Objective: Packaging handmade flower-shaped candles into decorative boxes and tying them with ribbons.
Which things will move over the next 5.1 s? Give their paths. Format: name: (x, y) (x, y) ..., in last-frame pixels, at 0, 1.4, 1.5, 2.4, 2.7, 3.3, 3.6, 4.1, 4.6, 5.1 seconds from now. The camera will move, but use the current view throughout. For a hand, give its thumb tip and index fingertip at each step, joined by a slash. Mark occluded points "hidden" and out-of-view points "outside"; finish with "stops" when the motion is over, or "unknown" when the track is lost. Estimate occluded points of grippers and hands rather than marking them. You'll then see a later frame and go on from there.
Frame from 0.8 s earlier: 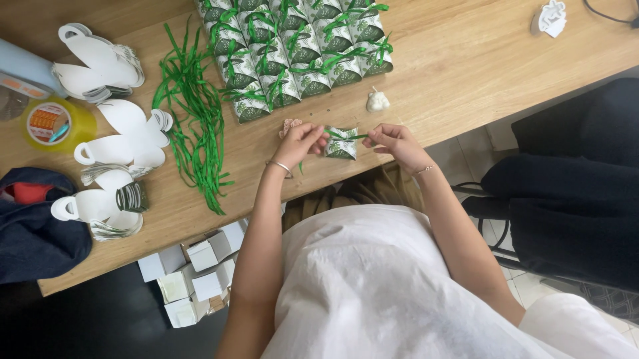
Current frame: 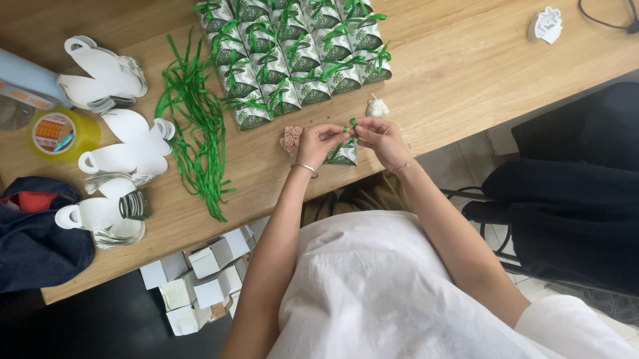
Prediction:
green ribbon: (350, 127) (351, 138) (351, 138) (349, 140) (347, 142) (350, 139) (347, 138) (343, 141) stops
left hand: (345, 135)/(346, 130) (345, 142)/(347, 135) (344, 144)/(348, 137) (346, 147)/(341, 143) (341, 142)/(342, 133) (354, 150)/(342, 134) (346, 143)/(338, 133) (326, 143)/(323, 134) (322, 143)/(318, 136) (320, 141)/(315, 136)
right hand: (360, 128)/(355, 123) (356, 127)/(354, 128) (357, 126)/(354, 128) (351, 132)/(348, 130) (355, 130)/(349, 129) (353, 132)/(352, 134) (353, 130)/(351, 134) (367, 134)/(367, 139) (373, 137)/(372, 143) (374, 137)/(374, 143)

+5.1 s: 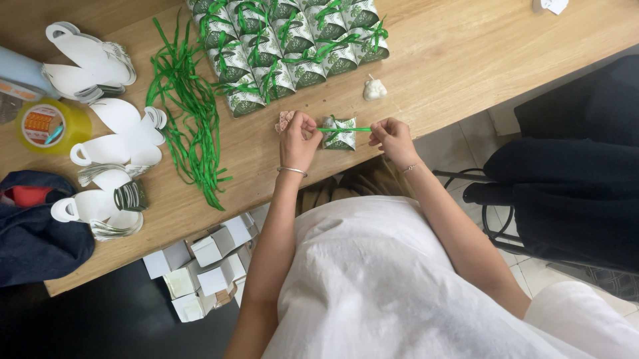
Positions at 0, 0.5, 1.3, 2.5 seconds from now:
left hand: (317, 130)/(311, 125) (331, 124)/(327, 109) (342, 141)/(331, 139) (345, 153)/(326, 157)
right hand: (373, 124)/(373, 131) (351, 132)/(352, 118) (345, 134)/(350, 134) (343, 125)/(344, 122)

